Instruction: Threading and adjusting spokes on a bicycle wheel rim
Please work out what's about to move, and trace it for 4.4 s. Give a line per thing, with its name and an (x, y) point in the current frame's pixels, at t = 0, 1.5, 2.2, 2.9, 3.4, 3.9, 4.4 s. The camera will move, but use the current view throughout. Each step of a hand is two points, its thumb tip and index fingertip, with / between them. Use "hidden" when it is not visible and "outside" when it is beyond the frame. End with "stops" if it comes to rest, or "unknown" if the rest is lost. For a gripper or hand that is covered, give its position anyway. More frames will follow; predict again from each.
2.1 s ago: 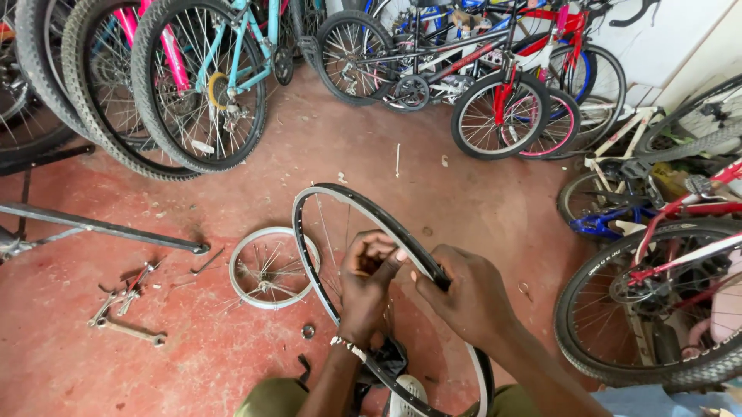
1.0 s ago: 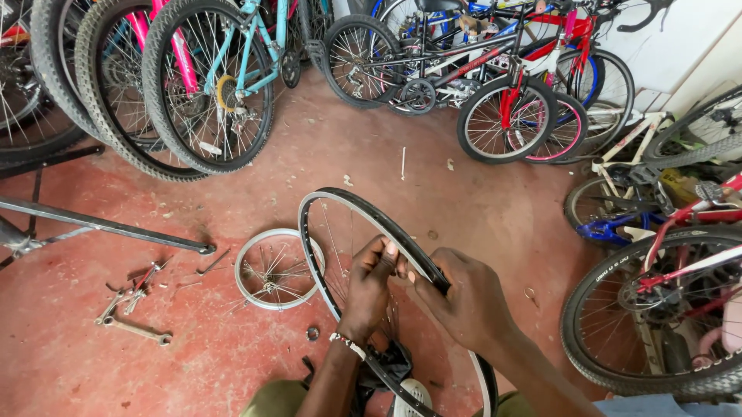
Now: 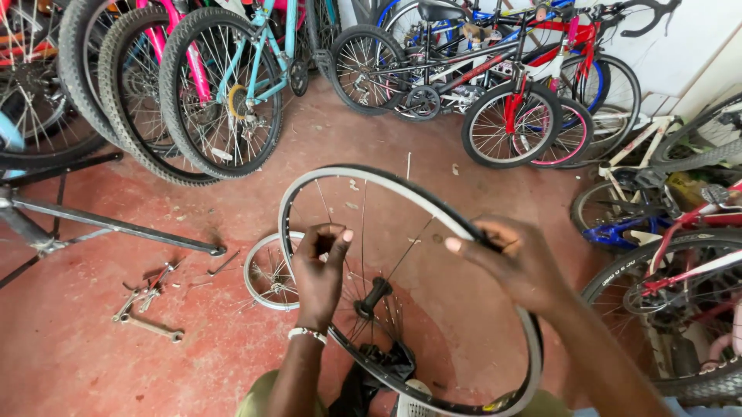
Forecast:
black and silver bicycle wheel, partly laced: (406, 292) (465, 291) (471, 286) (471, 282) (467, 284) (464, 284) (459, 289)
thin metal spoke: hidden hidden (548, 316) (533, 365) (516, 352) (506, 360) (552, 238)
left hand: (350, 234)/(344, 230) (461, 304)/(430, 275) (461, 297)/(437, 272) (463, 297)/(439, 270) (456, 296)/(433, 272) (453, 295)/(433, 272) (445, 307)/(427, 281)
right hand: (453, 249)/(462, 249) (661, 113)/(646, 147) (517, 317)/(505, 307) (490, 302)/(483, 284) (493, 306)/(485, 291) (492, 307)/(483, 303) (515, 282)/(512, 279)

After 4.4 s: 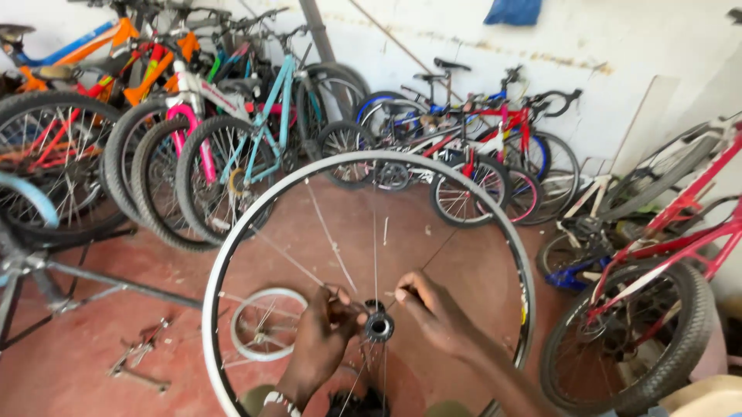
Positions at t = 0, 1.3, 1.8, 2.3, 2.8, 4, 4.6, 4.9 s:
thin metal spoke: (424, 266) hidden (409, 274) (402, 271) (399, 259) (447, 296) hidden hidden
left hand: (363, 321)/(348, 302) (366, 322)/(352, 304) (364, 324)/(350, 306) (360, 319)/(332, 283) (385, 316)/(379, 295) (387, 323)/(389, 317) (391, 300)/(408, 270) (382, 302)/(388, 304)
right hand: (401, 297)/(403, 296) (382, 304)/(389, 317) (405, 281)/(407, 290) (415, 253)/(409, 258) (410, 242)/(406, 252) (472, 187)/(468, 217) (480, 189)/(484, 221) (483, 187)/(487, 220)

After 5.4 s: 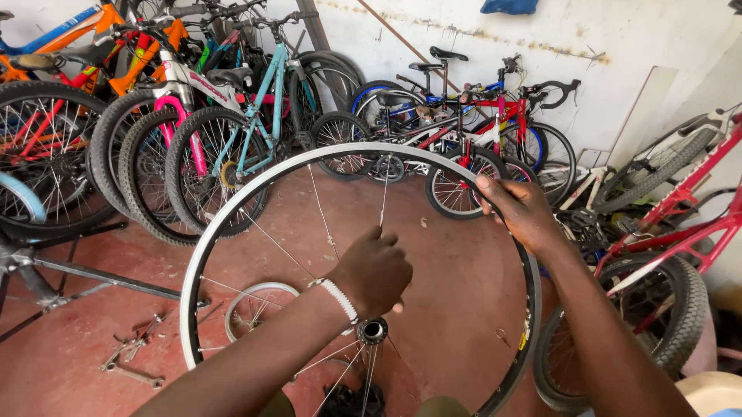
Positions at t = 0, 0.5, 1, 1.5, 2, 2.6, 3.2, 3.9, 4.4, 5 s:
thin metal spoke: hidden (424, 347) (442, 269) (403, 256) (418, 257) (423, 240) (424, 249) (424, 248) (423, 251) (426, 254)
left hand: (398, 308)/(393, 283) (391, 299)/(389, 301) (400, 298)/(398, 296) (408, 268)/(404, 261) (424, 271)/(423, 259) (444, 156)/(440, 180) (453, 159)/(450, 184) (451, 161)/(450, 186) (447, 164)/(450, 183) (461, 202)/(464, 185)
right hand: (480, 181)/(484, 215) (481, 184)/(485, 215) (480, 185)/(483, 216) (483, 184)/(481, 215) (489, 178)/(480, 187) (485, 190)/(475, 179) (506, 160)/(496, 152) (495, 169)/(484, 159) (484, 184)/(473, 173) (485, 185)/(474, 174)

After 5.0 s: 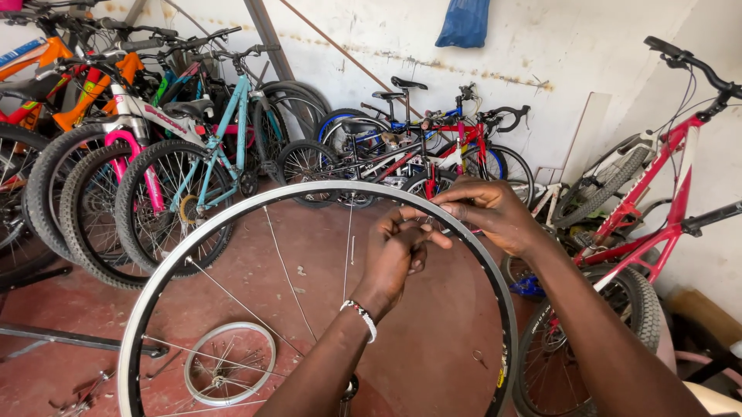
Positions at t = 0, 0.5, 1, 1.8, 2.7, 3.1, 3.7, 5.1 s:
black and silver bicycle wheel, partly laced: (322, 353) (323, 354) (322, 354) (327, 350) (365, 329) (355, 363) (357, 371) (356, 380)
left hand: (425, 230)/(427, 213) (415, 234)/(425, 222) (422, 227)/(423, 221) (425, 228)/(426, 219) (365, 258)/(367, 252) (365, 296)/(370, 294) (369, 336)/(374, 329) (366, 340)/(371, 341)
right hand: (447, 212)/(436, 202) (449, 215)/(438, 202) (446, 216)/(438, 206) (449, 211)/(439, 203) (367, 231)/(359, 219) (385, 265)/(380, 257) (384, 321)/(376, 319) (384, 331)/(389, 326)

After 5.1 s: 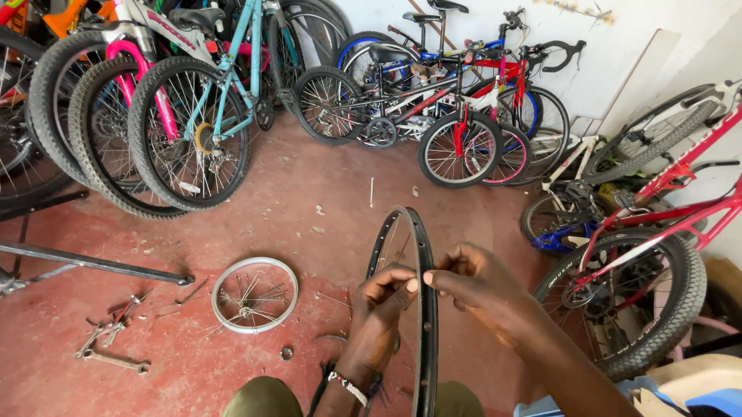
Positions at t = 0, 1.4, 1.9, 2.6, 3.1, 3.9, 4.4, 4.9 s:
black and silver bicycle wheel, partly laced: (402, 327) (406, 315) (422, 319) (415, 318) (415, 321) (413, 324) (418, 326) (421, 327)
left hand: (415, 287)/(421, 288) (445, 232)/(441, 217) (441, 232)/(438, 216) (442, 236)/(434, 223) (438, 238)/(429, 222) (430, 238)/(436, 235) (438, 241)/(430, 232) (427, 252)/(422, 222)
right hand: (433, 279)/(436, 273) (458, 215)/(455, 221) (464, 206)/(456, 215) (466, 206)/(453, 214) (462, 205)/(455, 215) (453, 208)/(451, 232) (450, 205)/(469, 228) (451, 207)/(463, 227)

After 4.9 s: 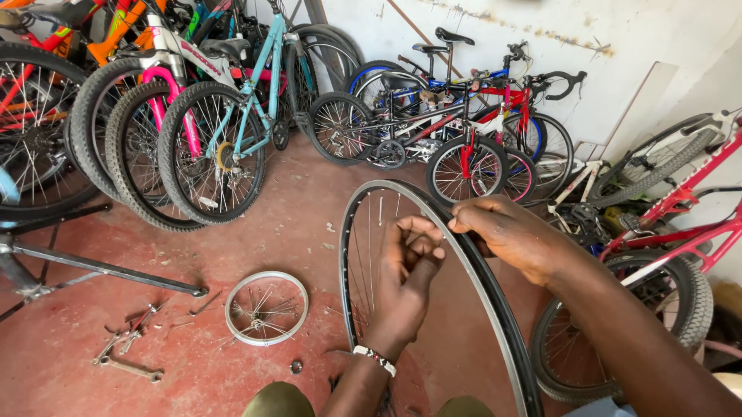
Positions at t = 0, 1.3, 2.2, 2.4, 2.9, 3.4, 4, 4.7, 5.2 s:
left hand: (437, 258)/(433, 231) (439, 240)/(448, 248) (450, 250)/(434, 233) (451, 240)/(443, 235) (433, 243)/(443, 254) (442, 245)/(443, 245) (449, 255)/(451, 251) (448, 256)/(447, 253) (444, 251)/(436, 236)

